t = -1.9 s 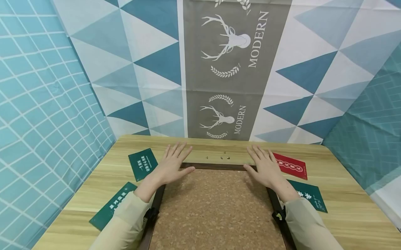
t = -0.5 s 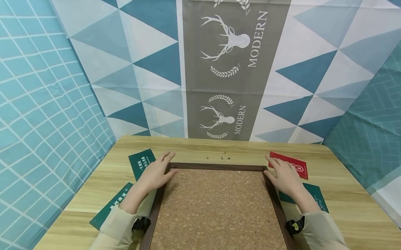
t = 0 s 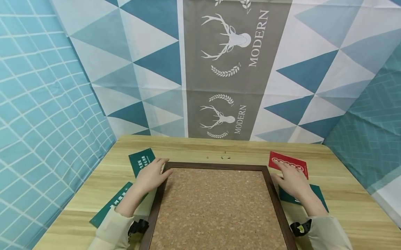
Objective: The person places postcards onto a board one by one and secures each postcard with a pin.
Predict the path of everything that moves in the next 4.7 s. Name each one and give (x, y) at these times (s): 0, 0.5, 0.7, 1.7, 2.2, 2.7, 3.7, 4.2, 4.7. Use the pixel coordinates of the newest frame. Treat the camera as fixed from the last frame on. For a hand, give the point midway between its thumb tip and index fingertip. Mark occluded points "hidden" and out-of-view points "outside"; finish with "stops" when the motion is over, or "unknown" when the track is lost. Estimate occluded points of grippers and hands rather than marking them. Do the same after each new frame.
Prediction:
green postcard with large white characters 未来可期: (305, 194) (305, 194) (305, 194) (305, 194) (305, 194) (299, 190) (300, 191) (300, 190) (300, 185)
left hand: (167, 166) (160, 171) (158, 173) (159, 183) stops
right hand: (271, 170) (280, 175) (285, 177) (305, 187) unknown

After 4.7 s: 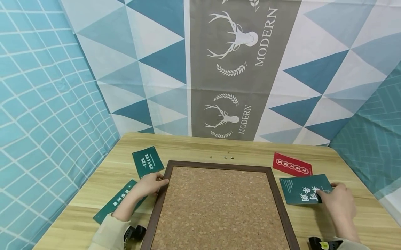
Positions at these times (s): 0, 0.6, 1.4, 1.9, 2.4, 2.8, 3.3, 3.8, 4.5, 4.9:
green postcard with large white characters 未来可期: (307, 190) (308, 185) (309, 182) (309, 180) (308, 178) (307, 179) (301, 174) (292, 171) (278, 166) (269, 167)
right hand: (326, 190) (328, 182) (330, 180) (327, 180) (331, 176) (329, 175) (321, 170) (310, 163) (296, 154) (285, 151)

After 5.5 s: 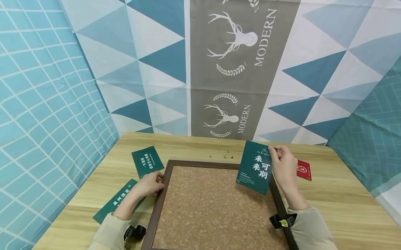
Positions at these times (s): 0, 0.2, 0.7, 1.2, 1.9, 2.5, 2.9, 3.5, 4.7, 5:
green postcard with large white characters 未来可期: (256, 167) (252, 168) (240, 168) (232, 168) (217, 168) (208, 172) (202, 173) (197, 176) (186, 181) (185, 182)
right hand: (270, 149) (265, 148) (251, 148) (244, 148) (227, 146) (215, 150) (210, 151) (204, 154) (193, 158) (192, 159)

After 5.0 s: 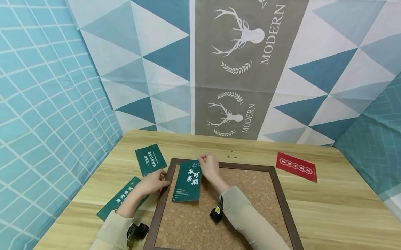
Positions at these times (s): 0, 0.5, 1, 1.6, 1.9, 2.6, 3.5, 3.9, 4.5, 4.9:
right hand: (195, 158) (192, 160) (191, 162) (190, 165) (191, 165) (192, 168) (192, 169) (194, 167) (203, 161) (210, 159)

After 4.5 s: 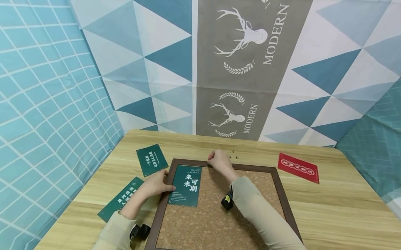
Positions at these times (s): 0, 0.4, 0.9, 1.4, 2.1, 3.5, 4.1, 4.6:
right hand: (205, 162) (211, 159) (218, 156) (222, 155) (229, 153) (237, 153) (236, 155) (235, 156)

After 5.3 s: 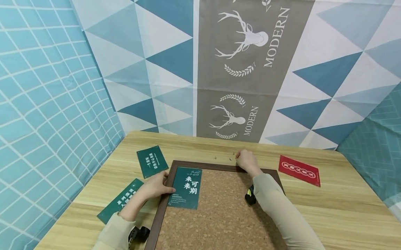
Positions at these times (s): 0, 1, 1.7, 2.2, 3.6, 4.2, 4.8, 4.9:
right hand: (235, 159) (234, 161) (234, 162) (234, 162) (222, 161) (216, 160) (211, 163) (210, 163)

